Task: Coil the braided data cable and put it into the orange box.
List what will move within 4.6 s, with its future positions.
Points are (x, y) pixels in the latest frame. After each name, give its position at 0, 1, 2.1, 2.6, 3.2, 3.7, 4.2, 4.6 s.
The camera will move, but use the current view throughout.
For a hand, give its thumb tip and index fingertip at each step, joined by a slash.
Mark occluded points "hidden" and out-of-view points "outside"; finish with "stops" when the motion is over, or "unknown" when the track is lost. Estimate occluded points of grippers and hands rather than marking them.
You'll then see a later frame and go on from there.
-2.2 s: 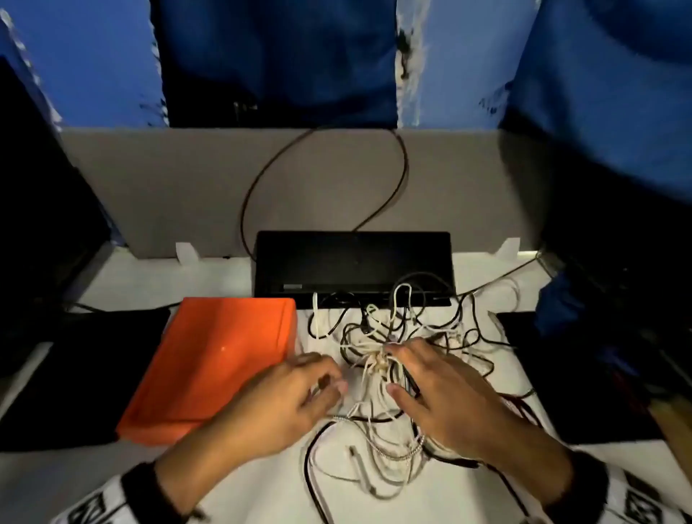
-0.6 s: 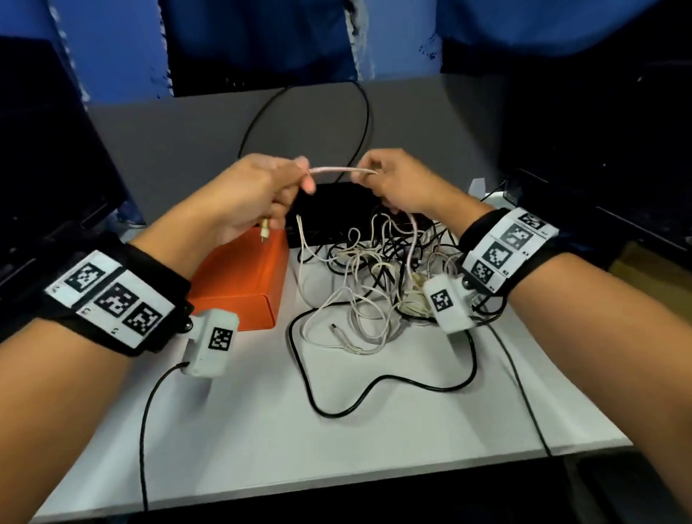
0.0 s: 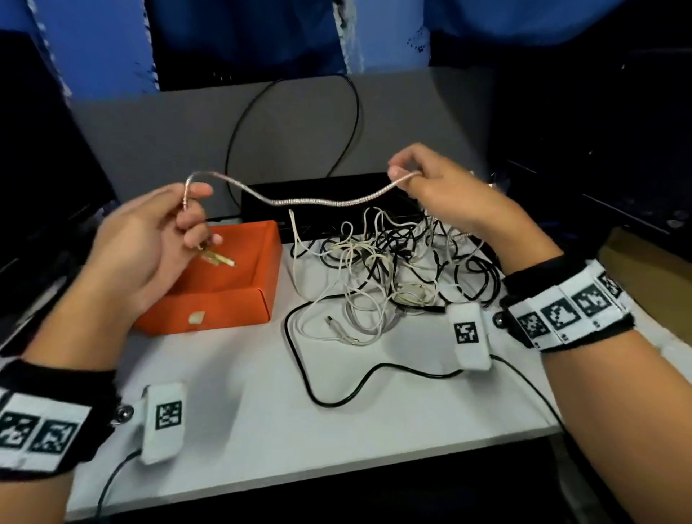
braided data cable: (303, 202) (250, 196) (285, 244) (264, 206) (292, 244) (292, 253) (223, 203) (293, 248)
left hand: (188, 189)/(214, 190) (194, 172)/(232, 136) (285, 232)/(308, 254) (245, 190)/(279, 189) (298, 222)/(300, 269) (293, 222)/(326, 245) (208, 168)/(246, 152) (302, 225)/(316, 264)
right hand: (391, 175)/(386, 171) (299, 260)/(272, 241) (307, 210)/(308, 234) (321, 217)/(298, 209) (304, 228)/(310, 222) (311, 207)/(303, 227) (308, 244)/(277, 235) (309, 225)/(318, 220)

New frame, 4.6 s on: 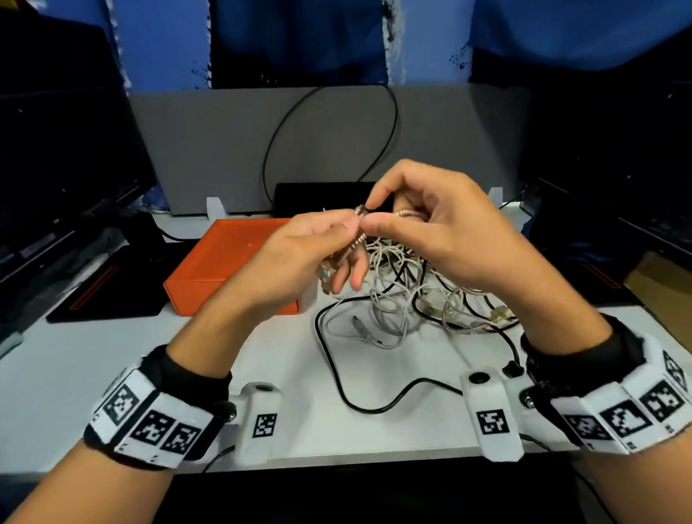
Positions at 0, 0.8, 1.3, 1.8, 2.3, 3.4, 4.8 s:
braided data cable: (353, 238) (296, 179) (348, 227) (362, 231) (360, 234) (333, 223) (312, 240)
tangle of black and white cables: (411, 286) (411, 286) (411, 286) (411, 286) (411, 286) (414, 282) (431, 288)
left hand: (355, 220)/(361, 257) (272, 149)/(307, 141) (349, 208)/(367, 243) (356, 212)/(372, 236) (352, 200)/(389, 237) (354, 230)/(334, 259) (331, 215)/(337, 234)
right hand: (364, 218)/(372, 216) (365, 208)/(335, 192) (359, 223)/(371, 225) (374, 191)/(380, 227) (369, 172)/(371, 230) (359, 232)/(376, 234) (401, 225)/(411, 154)

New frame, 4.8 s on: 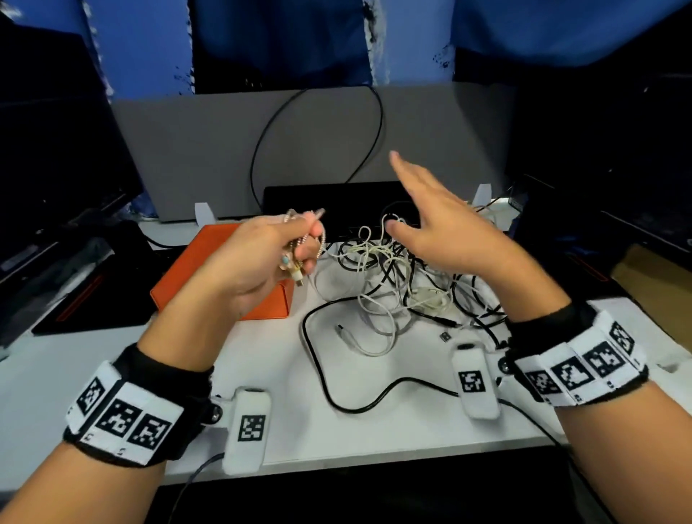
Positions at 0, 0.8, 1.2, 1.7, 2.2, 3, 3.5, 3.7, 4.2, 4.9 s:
braided data cable: (296, 243) (344, 230) (350, 229) (334, 218) (351, 227) (346, 223) (346, 222) (330, 242) (331, 225) (340, 226)
left hand: (314, 218)/(320, 237) (332, 193)/(345, 228) (330, 198)/(354, 218) (315, 201)/(322, 225) (315, 226)/(317, 242) (334, 218)/(320, 220) (345, 228)/(320, 193) (331, 243)/(348, 219) (318, 194)/(337, 186) (324, 197)/(344, 184)
right hand: (385, 226)/(394, 154) (356, 182)/(347, 213) (358, 185)/(350, 217) (336, 197)/(329, 224) (358, 199)/(373, 228) (354, 202)/(364, 221) (350, 200)/(339, 215) (328, 223)/(318, 229) (357, 198)/(360, 236) (361, 198)/(346, 189)

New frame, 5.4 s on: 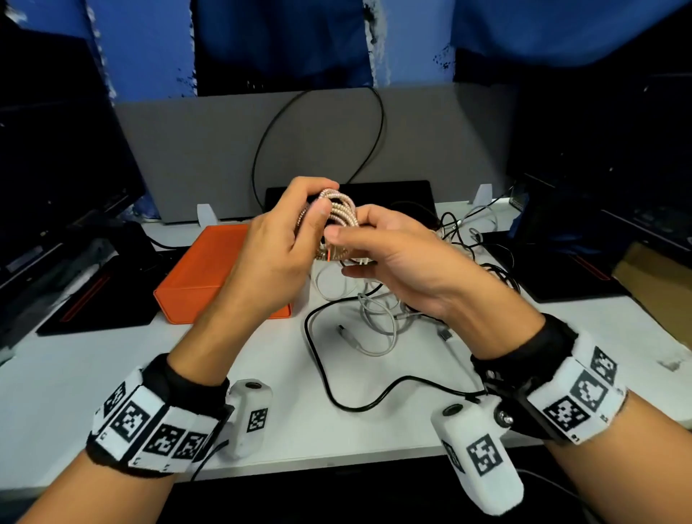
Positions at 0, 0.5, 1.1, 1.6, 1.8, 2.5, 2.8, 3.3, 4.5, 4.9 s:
braided data cable: (331, 225) (341, 242) (343, 231) (354, 247) (353, 250) (341, 238) (334, 220) (323, 214) (300, 222) (306, 223)
tangle of black and white cables: (405, 292) (405, 292) (405, 292) (405, 292) (405, 292) (405, 292) (405, 292) (405, 292) (408, 257) (417, 253)
left hand: (323, 201)/(335, 191) (345, 226)/(355, 211) (349, 215)/(352, 196) (359, 240)/(367, 216) (352, 238)/(361, 213) (344, 243)/(355, 202) (339, 226)/(344, 180) (314, 215)/(333, 182) (299, 217)/(303, 217) (307, 220)/(308, 217)
right hand: (325, 231)/(331, 229) (336, 253)/(332, 236) (339, 235)/(327, 229) (355, 258)/(341, 221) (351, 256)/(327, 224) (353, 249)/(351, 203) (335, 254)/(352, 225) (359, 226)/(361, 222) (332, 311)/(318, 264) (365, 308)/(363, 284)

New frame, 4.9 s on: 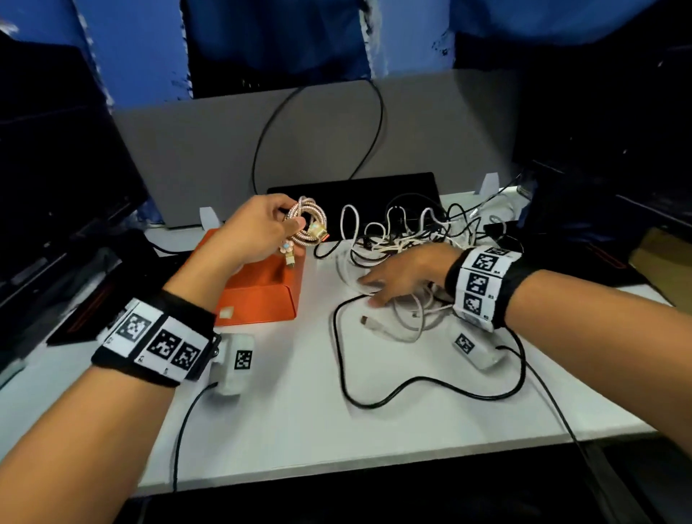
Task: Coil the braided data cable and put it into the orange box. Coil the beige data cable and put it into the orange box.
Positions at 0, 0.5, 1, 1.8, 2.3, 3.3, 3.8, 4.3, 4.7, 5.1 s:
braided data cable: (306, 224) (323, 228) (319, 242) (322, 254) (262, 216) (223, 231) stops
beige data cable: (436, 299) (436, 299) (436, 299) (436, 299) (436, 299) (436, 299) (449, 262) (419, 196) (414, 151) (401, 197)
tangle of black and white cables: (422, 248) (438, 242) (450, 233) (454, 235) (449, 234) (444, 246) (442, 251) (432, 243) (433, 251) (446, 259)
left hand: (308, 220)/(308, 217) (322, 222)/(318, 221) (316, 228)/(312, 228) (319, 237)/(319, 242) (253, 206)/(261, 210) (347, 250)/(354, 250) (359, 277)/(350, 283) (383, 151)/(391, 160) (360, 164)/(351, 165) (366, 219)/(387, 223)
right hand: (370, 307)/(368, 282) (349, 284)/(363, 265) (386, 272)/(416, 269) (387, 274)/(410, 271) (388, 275)/(409, 271) (377, 242)/(368, 248) (425, 244)/(425, 255) (378, 136)/(380, 127) (426, 172)/(418, 199) (381, 183)/(361, 194)

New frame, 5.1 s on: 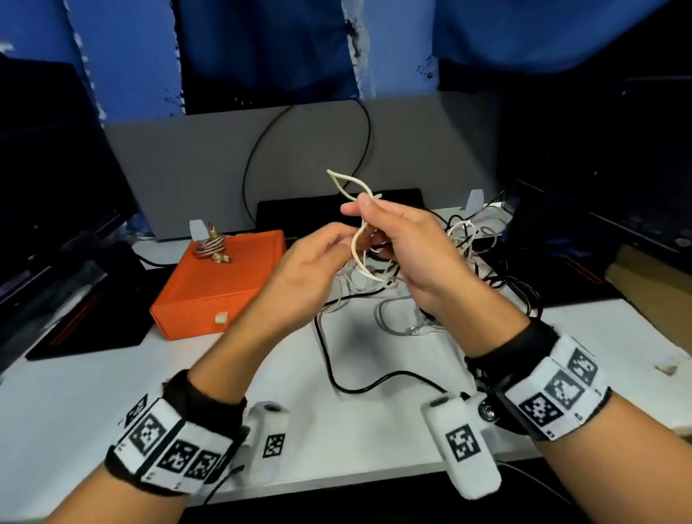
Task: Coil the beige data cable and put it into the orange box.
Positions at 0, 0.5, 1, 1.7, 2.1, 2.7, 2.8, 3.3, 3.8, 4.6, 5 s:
beige data cable: (362, 221) (389, 192) (348, 218) (286, 145) (324, 221) (311, 222) (320, 228) (318, 265) (308, 198) (315, 229) (341, 263)
tangle of black and white cables: (422, 276) (395, 283) (386, 302) stops
left hand: (348, 236)/(369, 239) (337, 251)/(344, 262) (306, 209)/(327, 234) (72, 142)/(101, 150) (295, 200)/(322, 238) (282, 198)/(317, 185) (303, 209)/(338, 199) (323, 243)/(346, 273) (277, 195)/(297, 221) (309, 216)/(318, 267) (319, 237)/(341, 266)
right hand: (362, 201)/(343, 211) (399, 166)/(386, 178) (388, 176)/(393, 151) (454, 210)/(469, 213) (319, 256)/(299, 192) (327, 273)/(349, 289) (336, 284)/(362, 298) (330, 237)/(325, 257) (342, 190)/(334, 206) (320, 218)/(325, 231) (331, 209)/(353, 240)

